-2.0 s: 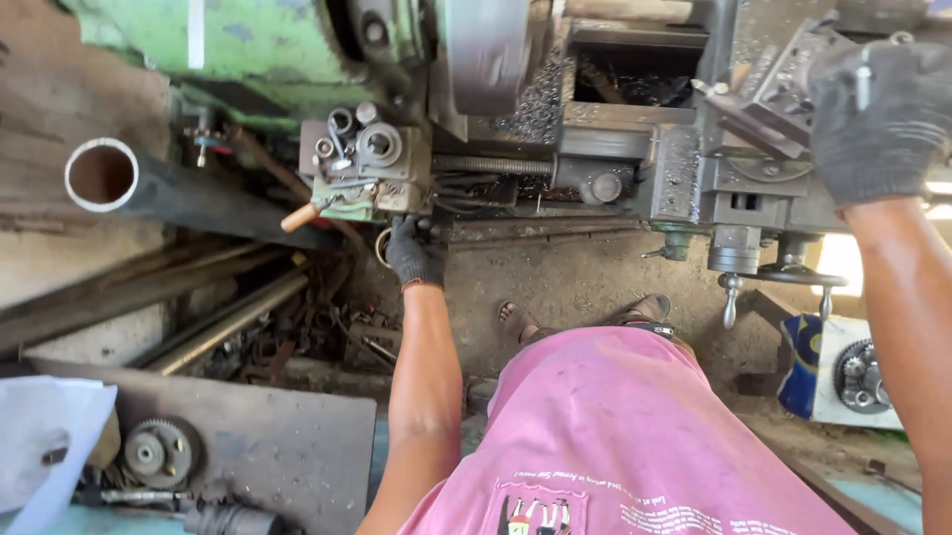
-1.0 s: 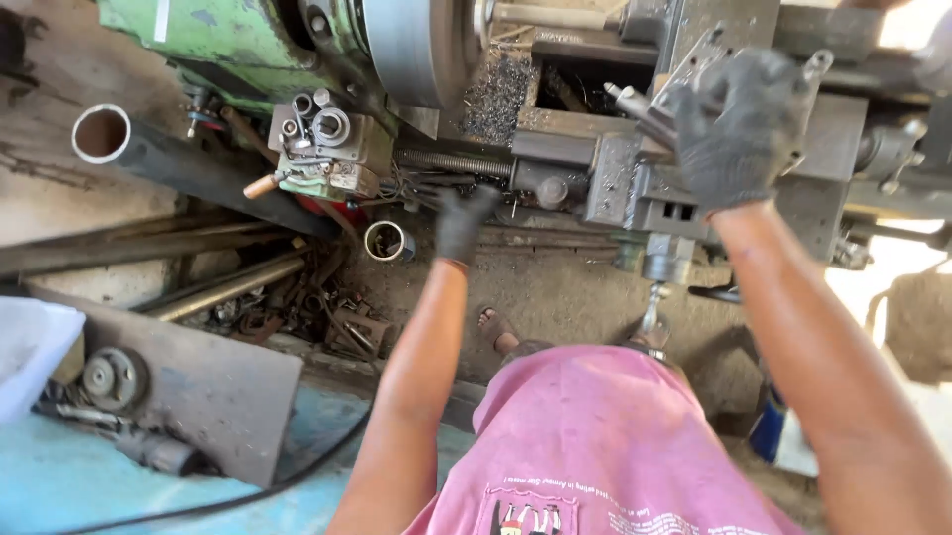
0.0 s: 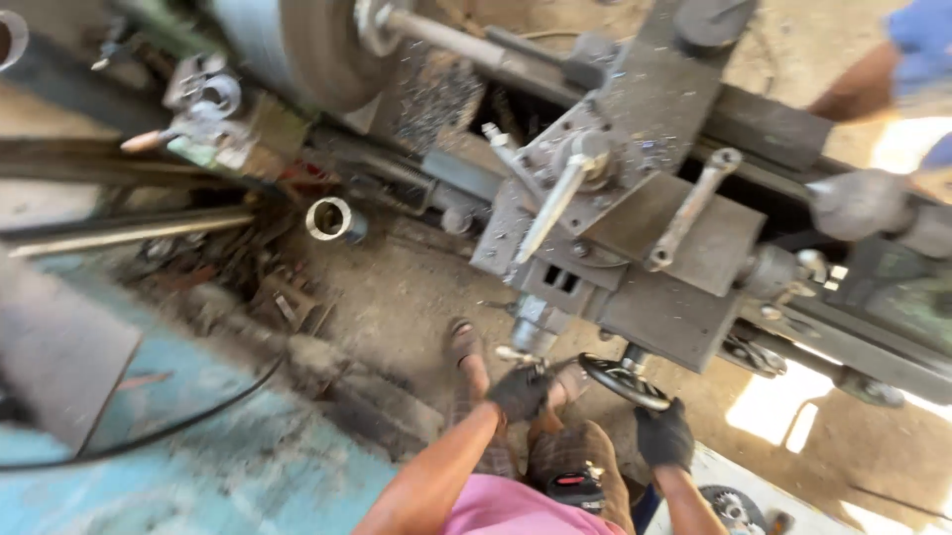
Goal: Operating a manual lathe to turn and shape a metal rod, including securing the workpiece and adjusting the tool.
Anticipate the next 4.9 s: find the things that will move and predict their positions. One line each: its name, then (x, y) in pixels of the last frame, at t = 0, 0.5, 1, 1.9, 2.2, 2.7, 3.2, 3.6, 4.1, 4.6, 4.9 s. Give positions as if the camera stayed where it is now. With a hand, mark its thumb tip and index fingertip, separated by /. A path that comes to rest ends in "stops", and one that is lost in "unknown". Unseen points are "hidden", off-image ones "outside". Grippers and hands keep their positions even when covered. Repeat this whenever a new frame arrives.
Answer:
black carriage handwheel: (625, 382) (622, 384) (624, 380) (621, 378) (618, 378) (619, 378) (622, 376) (624, 376) (625, 384) (621, 377) (603, 363)
left hand: (538, 371)/(549, 376) (543, 392)/(546, 384) (539, 396)/(543, 388) (526, 381)/(517, 388) (552, 394)/(548, 400) (499, 367)/(500, 374) (519, 363)/(515, 362) (527, 371)/(515, 357) (552, 400)/(550, 404) (526, 379)/(525, 387) (542, 383)/(542, 387)
right hand: (638, 406)/(665, 405) (635, 382)/(636, 383) (644, 400)/(682, 408) (622, 389)/(626, 381) (623, 393)/(631, 392) (633, 396)/(630, 388) (631, 397)/(633, 388) (633, 396)/(631, 388) (683, 389)/(661, 408) (666, 380)/(649, 395) (574, 346)/(571, 357)

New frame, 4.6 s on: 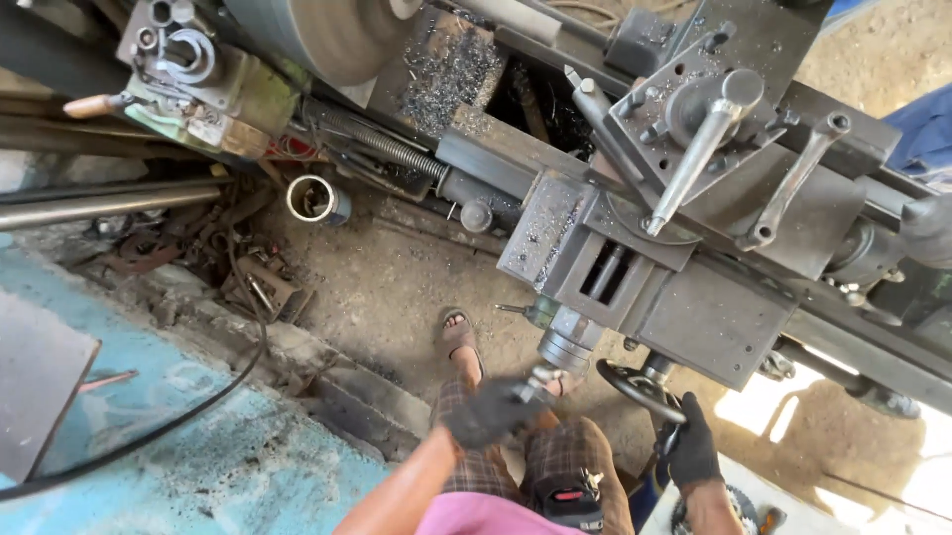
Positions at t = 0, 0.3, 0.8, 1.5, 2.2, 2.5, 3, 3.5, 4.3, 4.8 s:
silver ball-ended cross-slide crank: (543, 376) (547, 370) (535, 364) (540, 359) (530, 358) (532, 358) (532, 360) stops
black carriage handwheel: (643, 391) (638, 387) (634, 381) stops
left hand: (553, 401)/(549, 407) (565, 402)/(564, 405) (548, 371)/(549, 367) (553, 388)/(575, 397) (521, 349)/(539, 370) (518, 349)/(543, 358) (516, 348)/(538, 359) (514, 348)/(534, 355) (567, 379)/(530, 333) (573, 361)/(529, 336)
right hand: (684, 391)/(666, 406) (595, 359)/(590, 369) (582, 365)/(591, 371) (643, 404)/(648, 376) (619, 408)/(637, 384) (624, 395)/(640, 376) stops

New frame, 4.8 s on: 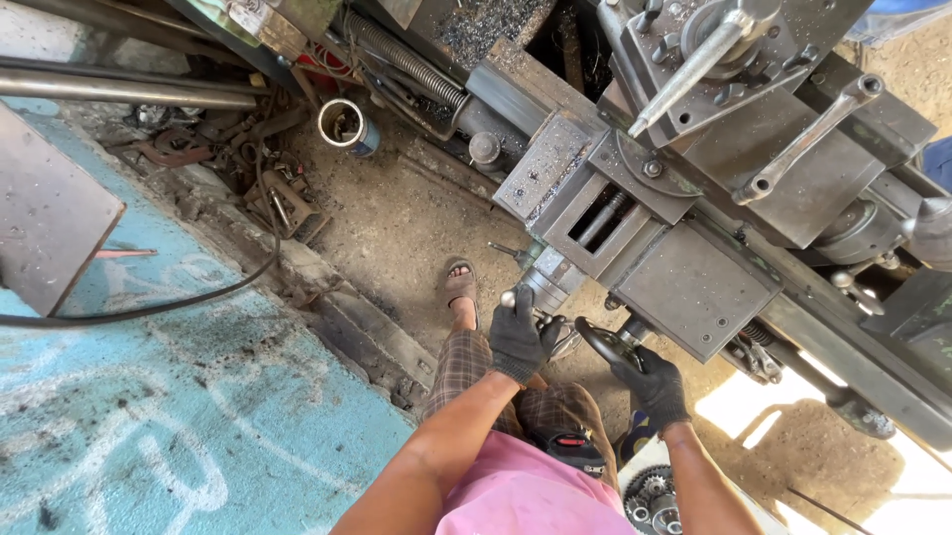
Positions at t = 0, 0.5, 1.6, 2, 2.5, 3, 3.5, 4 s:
left hand: (562, 317)/(524, 285) (562, 331)/(517, 281) (529, 312)/(522, 300) (541, 312)/(507, 277) (565, 333)/(508, 272) (548, 317)/(540, 296) (525, 284)/(526, 310) (495, 284)/(545, 319)
right hand: (600, 362)/(626, 351) (601, 357)/(629, 353) (666, 417)/(695, 420) (672, 409)/(696, 417) (672, 421)/(693, 432) (681, 449)/(681, 484) (661, 502)/(657, 483) (711, 475)/(711, 505)

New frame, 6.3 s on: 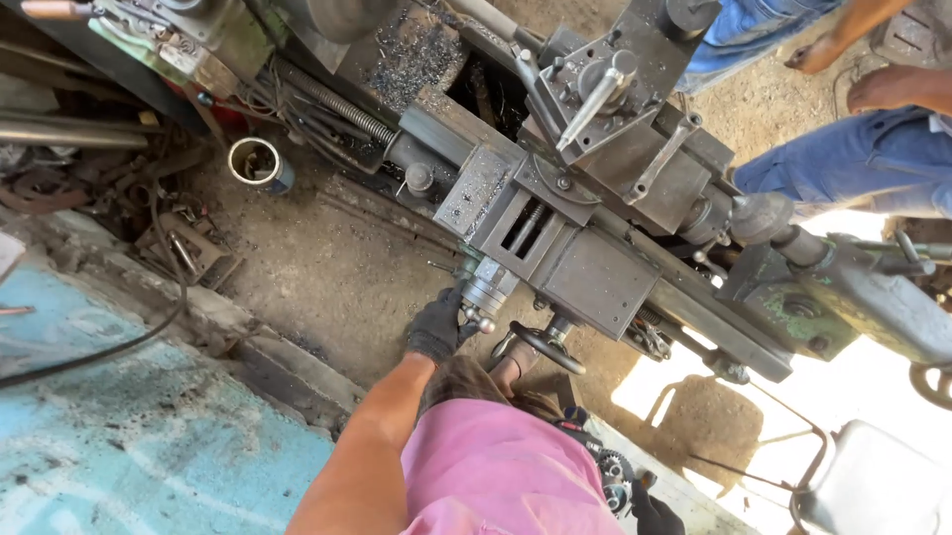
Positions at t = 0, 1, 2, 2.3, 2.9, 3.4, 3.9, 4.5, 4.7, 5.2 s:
left hand: (480, 326)/(465, 275) (508, 327)/(461, 302) (505, 324)/(502, 350) (492, 339)/(491, 364) (485, 324)/(477, 345) (512, 326)/(452, 317) (512, 331)/(457, 300) (501, 320)/(479, 324) (504, 328)/(458, 297) (488, 330)/(457, 288)
right hand: (644, 469)/(628, 509) (566, 364)/(558, 345) (562, 361)/(553, 353) (559, 360)/(553, 350) (562, 362)/(551, 355) (556, 357)/(557, 361) (582, 370)/(566, 355) (617, 375)/(632, 361) (618, 376)/(633, 363) (609, 379)/(631, 362)

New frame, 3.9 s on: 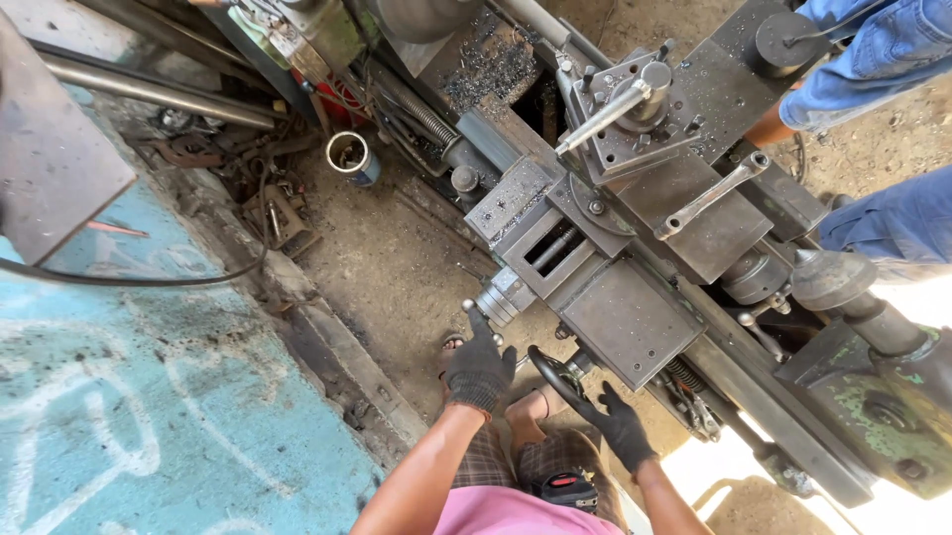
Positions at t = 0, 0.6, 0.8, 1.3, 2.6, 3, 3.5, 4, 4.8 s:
left hand: (512, 348)/(464, 302) (502, 332)/(480, 331) (503, 341)/(470, 301) (490, 341)/(472, 292) (501, 330)/(489, 296) (476, 306)/(482, 329) (455, 297)/(490, 326) (459, 299)/(501, 334) (491, 339)/(468, 311)
right hand: (592, 417)/(574, 394) (628, 432)/(656, 425) (630, 434)/(658, 428) (624, 438)/(659, 429) (648, 470)/(641, 438) (670, 484)/(641, 442) (641, 453)/(668, 460) (647, 456)/(664, 468) (651, 462)/(663, 498)

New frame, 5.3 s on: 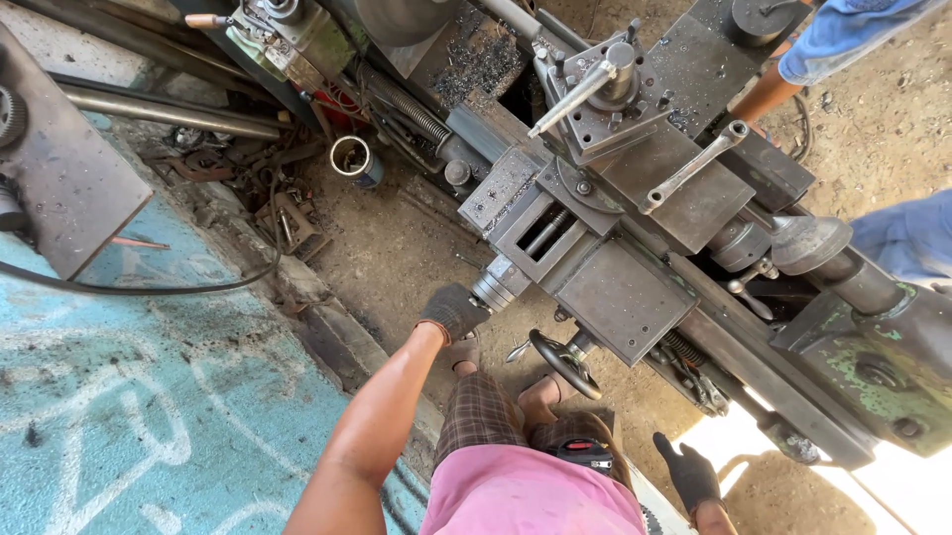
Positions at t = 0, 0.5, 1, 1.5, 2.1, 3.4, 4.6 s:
left hand: (488, 314)/(475, 321) (500, 325)/(476, 296) (486, 328)/(483, 260) (477, 321)/(473, 264) (479, 314)/(476, 281) (496, 319)/(489, 304) (490, 312)/(489, 305)
right hand: (655, 433)/(673, 448) (658, 445)/(684, 452) (695, 481)/(665, 445) (678, 451)/(648, 429) (670, 465)/(645, 445) (647, 451)/(675, 458) (627, 433)/(658, 428)

